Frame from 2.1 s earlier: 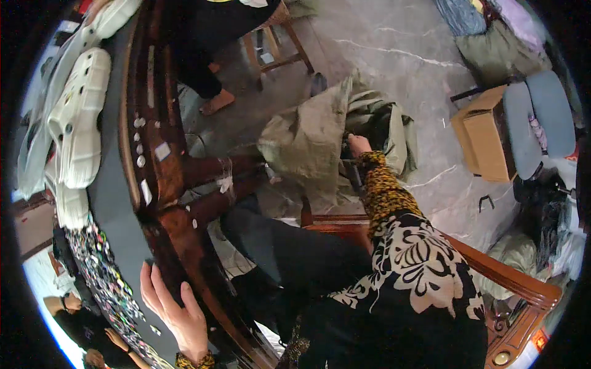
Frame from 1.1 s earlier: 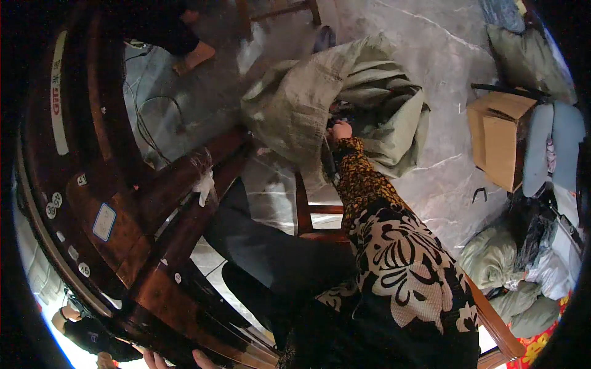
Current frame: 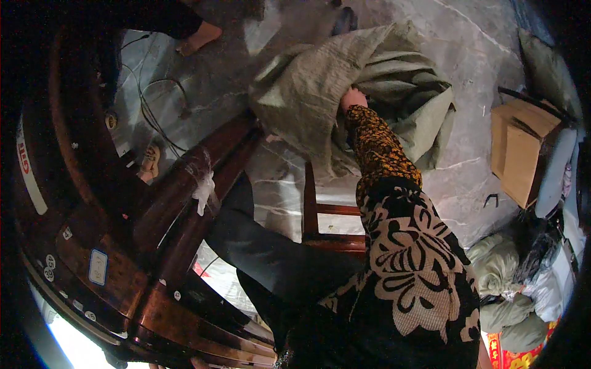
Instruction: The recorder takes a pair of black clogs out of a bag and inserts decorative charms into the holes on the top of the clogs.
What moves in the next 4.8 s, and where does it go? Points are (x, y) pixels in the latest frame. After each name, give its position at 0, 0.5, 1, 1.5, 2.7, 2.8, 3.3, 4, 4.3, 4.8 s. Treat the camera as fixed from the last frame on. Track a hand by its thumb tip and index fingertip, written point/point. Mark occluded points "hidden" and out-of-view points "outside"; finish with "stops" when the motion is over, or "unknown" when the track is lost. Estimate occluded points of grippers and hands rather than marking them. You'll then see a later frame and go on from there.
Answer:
olive green woven sack: (351, 92) (355, 115) (370, 125) (298, 184) (333, 217) (332, 213) (351, 194) (327, 248) (319, 263) (355, 208)
clear plastic bag: hidden (392, 133) (420, 144) (369, 206) (346, 238) (348, 240) (343, 296) (319, 273) (314, 270) (298, 242)
black clog with charms: hidden hidden hidden hidden hidden hidden (343, 305) (315, 286) (320, 283) (296, 263)
black clog with charms: hidden hidden hidden hidden hidden hidden (316, 286) (294, 261) (293, 255) (285, 224)
left hand: (197, 359)/(156, 363) (195, 357)/(154, 361) (183, 348)/(150, 354) (328, 332)/(332, 334) (219, 211)/(212, 202) (216, 208)/(209, 200) (215, 208)/(195, 196) (253, 253)/(239, 218) (252, 273)/(243, 233) (188, 258)/(189, 248)
right hand: (344, 95)/(348, 91) (372, 135)/(368, 126) (388, 151)/(381, 135) (319, 221)/(300, 202) (402, 250)/(400, 249) (406, 252)/(403, 251) (425, 308)/(420, 316) (365, 297)/(357, 304) (403, 263)/(395, 262) (423, 206)/(426, 192)

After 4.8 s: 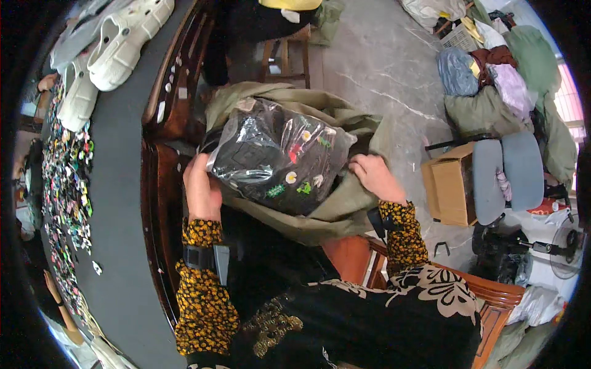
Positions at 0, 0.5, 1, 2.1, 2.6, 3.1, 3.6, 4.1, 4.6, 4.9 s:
olive green woven sack: (309, 171) (306, 216) hidden (207, 290) stops
clear plastic bag: (279, 157) (306, 132) (240, 98) (84, 299) (93, 301) (95, 291) (93, 265) (100, 282) (96, 318) (102, 334)
black clog with charms: (272, 183) (293, 163) (237, 159) (96, 301) (99, 298) (105, 293) (104, 273) (111, 284) (113, 325) (128, 346)
black clog with charms: (277, 137) (313, 96) (247, 38) (71, 301) (76, 298) (76, 284) (75, 260) (80, 275) (80, 315) (85, 324)
red bag-shaped charm: (294, 157) (299, 125) (270, 96) hidden hidden hidden hidden hidden (96, 320) (123, 342)
left hand: (207, 154)/(210, 150) (200, 145)/(210, 131) (101, 162)/(106, 162) (112, 348)/(110, 337) (135, 360)/(133, 351) (115, 339)/(104, 331) (90, 273)/(83, 266) (110, 318)/(101, 313) (121, 362)/(112, 357) outside
right hand: (351, 167)/(352, 163) (334, 203)/(332, 195) (310, 167)/(308, 156) (124, 306)/(84, 278) (106, 258)/(82, 237) (110, 246)/(101, 237) (109, 243)/(107, 237) (105, 235)/(103, 231) (109, 241)/(110, 238) (73, 267)/(72, 249)

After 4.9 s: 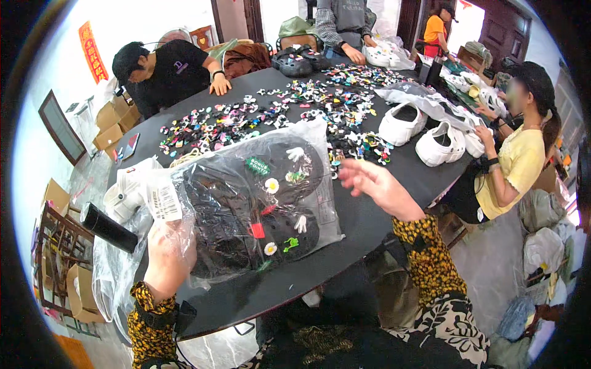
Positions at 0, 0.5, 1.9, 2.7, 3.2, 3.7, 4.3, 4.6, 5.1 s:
clear plastic bag: (251, 201) (250, 208) (261, 185) (265, 169) (279, 194) (283, 196) (306, 182) (297, 182) (284, 182)
black clog with charms: (254, 238) (256, 253) (259, 213) (255, 219) (263, 237) (262, 240) (261, 227) (256, 228) (265, 217)
black clog with charms: (254, 175) (261, 186) (233, 168) (233, 160) (263, 177) (266, 180) (257, 168) (246, 168) (237, 177)
red bag-shaped charm: (258, 231) (262, 244) (247, 183) (250, 199) (276, 235) (277, 244) (272, 221) (262, 217) (249, 184)
left hand: (184, 231)/(191, 217) (184, 237)/(192, 223) (204, 218)/(202, 216) (202, 232)/(200, 219) (204, 240)/(205, 216) (207, 241)/(209, 217) (200, 222)/(204, 205) (200, 219)/(198, 205) (208, 215)/(204, 207)
right hand: (354, 178)/(342, 167) (338, 137)/(331, 143) (340, 173)/(332, 181) (356, 157)/(355, 161) (337, 107)/(338, 83) (326, 123)/(345, 130) (341, 118)/(354, 127) (345, 120)/(355, 117) (345, 194)/(353, 186)

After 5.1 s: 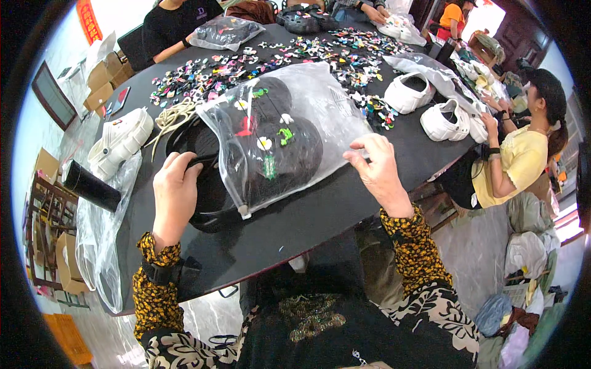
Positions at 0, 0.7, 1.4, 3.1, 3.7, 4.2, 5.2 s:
clear plastic bag: (282, 134) (288, 139) (288, 127) (310, 128) (287, 108) (303, 115) (336, 96)
black clog with charms: (259, 171) (263, 181) (250, 193) (259, 198) (237, 184) (252, 185) (220, 177)
black clog with charms: (231, 125) (238, 139) (227, 141) (234, 136) (210, 119) (223, 130) (194, 125)
red bag-shaped charm: (244, 133) (247, 143) (240, 165) (254, 184) (208, 162) (226, 155) (203, 159)
left hand: (196, 166)/(192, 157) (210, 187)/(208, 177) (195, 196)/(194, 184) (193, 200)/(190, 182) (167, 190)/(165, 180) (183, 194)/(181, 182) (160, 186)/(158, 180)
right hand: (348, 153)/(357, 146) (334, 141)/(335, 155) (361, 113)/(362, 123) (335, 92)/(333, 90) (370, 117)/(368, 123) (329, 133)/(320, 140) (394, 92)/(386, 91)

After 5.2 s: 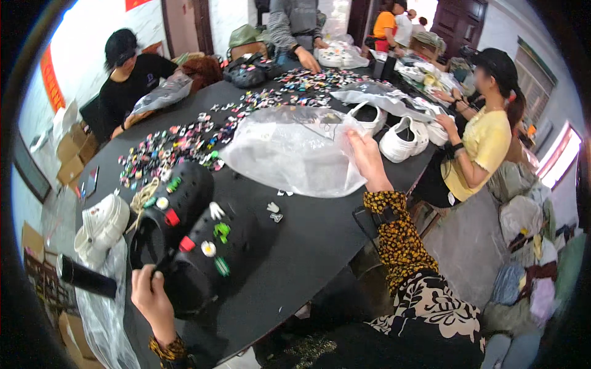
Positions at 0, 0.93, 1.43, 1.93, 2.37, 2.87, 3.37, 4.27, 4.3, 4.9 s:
clear plastic bag: (295, 150) (243, 137) (252, 175) (208, 233) (224, 215) stops
black clog with charms: (208, 256) hidden hidden (137, 199) (226, 216) (257, 232) stops
black clog with charms: (171, 212) hidden hidden (115, 122) (182, 183) (207, 206) (208, 200) stops
red bag-shaped charm: (187, 244) hidden hidden hidden (199, 186) (228, 207) stops
right hand: (349, 132)/(341, 133) (282, 131)/(276, 136) (270, 168)/(269, 166) (213, 213)/(214, 216) (278, 157)/(275, 150) (260, 156)/(252, 154) (265, 167)/(259, 167) (266, 172)/(259, 170) (266, 172)/(259, 169) (265, 166)/(259, 168)

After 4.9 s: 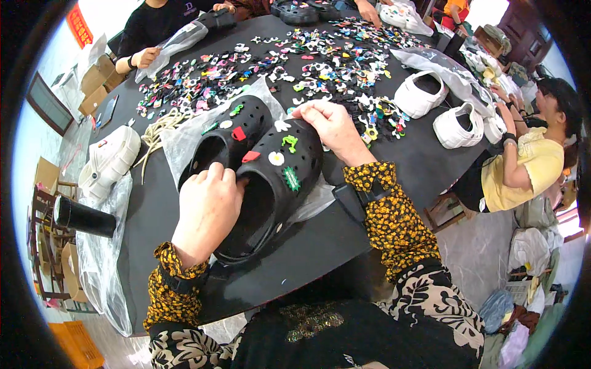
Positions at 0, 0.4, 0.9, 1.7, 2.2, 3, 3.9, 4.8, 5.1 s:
black clog with charms: (272, 184) (283, 187) (292, 191) (286, 223) (318, 157) (317, 156) (317, 157) (286, 196) (284, 192)
red bag-shaped charm: (250, 157) (273, 175) (283, 181) hidden hidden hidden hidden hidden hidden
left hand: (239, 186)/(227, 185) (245, 198)/(244, 182) (248, 205)/(250, 188) (255, 206)/(255, 203) (251, 207)/(250, 198) (246, 202)/(247, 197) (248, 202)/(249, 195) (251, 199)/(254, 183) (247, 207)/(253, 187)
right hand: (303, 111)/(295, 111) (313, 100)/(303, 112) (316, 97)/(306, 111) (264, 196)/(285, 182) (241, 199)/(262, 187) (244, 199)/(268, 187) (236, 193)/(258, 183) (307, 137)/(307, 144) (342, 102)/(337, 136)

